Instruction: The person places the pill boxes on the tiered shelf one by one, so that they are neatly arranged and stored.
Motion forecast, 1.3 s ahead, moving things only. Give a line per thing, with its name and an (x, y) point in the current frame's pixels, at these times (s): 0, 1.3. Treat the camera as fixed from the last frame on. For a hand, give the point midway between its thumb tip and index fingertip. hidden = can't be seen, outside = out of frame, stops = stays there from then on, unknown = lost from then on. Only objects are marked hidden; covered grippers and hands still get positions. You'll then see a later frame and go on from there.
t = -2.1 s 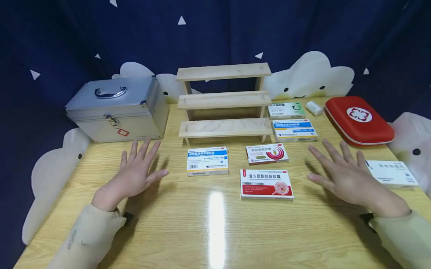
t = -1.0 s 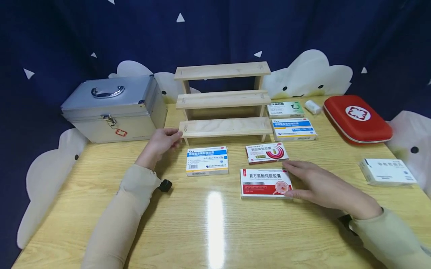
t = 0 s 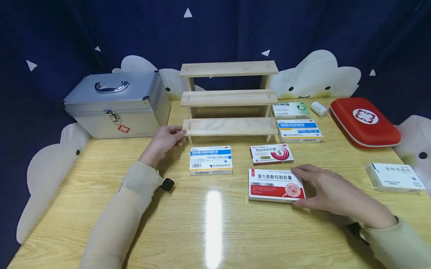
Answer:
red and white pill box: (275, 185) (215, 62)
right hand: (294, 187) (233, 63)

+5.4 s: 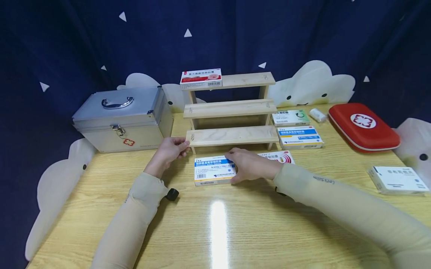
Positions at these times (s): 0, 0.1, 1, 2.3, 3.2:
blue, white and yellow pill box: (215, 170) (216, 170) (232, 176) (270, 149) (271, 90)
right hand: (229, 168) (229, 168) (247, 172) (289, 147) (286, 88)

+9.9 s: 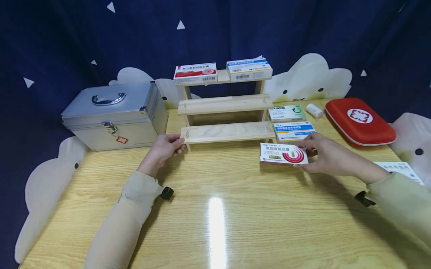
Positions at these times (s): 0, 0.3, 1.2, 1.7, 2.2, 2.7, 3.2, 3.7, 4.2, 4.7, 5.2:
white pill box with magenta swirl: (284, 154) (276, 141) (223, 104) (202, 102) (198, 104) stops
right hand: (298, 156) (292, 143) (240, 106) (217, 101) (213, 103) (212, 103) (212, 103) (211, 102) (228, 100) (273, 99) (304, 110)

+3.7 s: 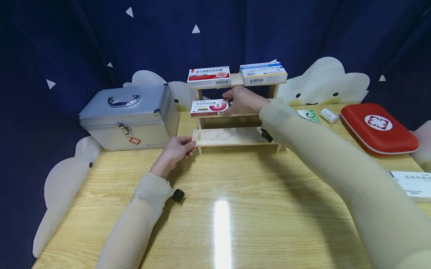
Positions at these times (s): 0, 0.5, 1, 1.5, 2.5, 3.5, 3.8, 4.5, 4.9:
blue, white and yellow pill box: (318, 141) (318, 141) (318, 141) (318, 141) (318, 141) (324, 138) (325, 140) (351, 142) (358, 141)
right hand: (224, 105) (241, 103) (289, 104) (320, 115) (331, 137) (321, 138) (321, 140) (338, 141) (338, 136)

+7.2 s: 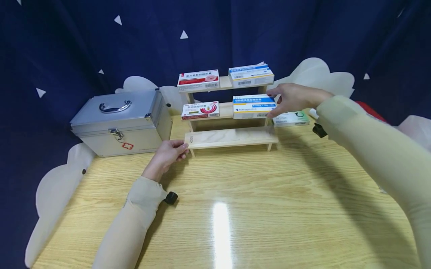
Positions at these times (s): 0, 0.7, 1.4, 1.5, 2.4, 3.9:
right hand: (267, 105) (265, 105) (263, 104) (262, 104) (262, 104) (296, 111)

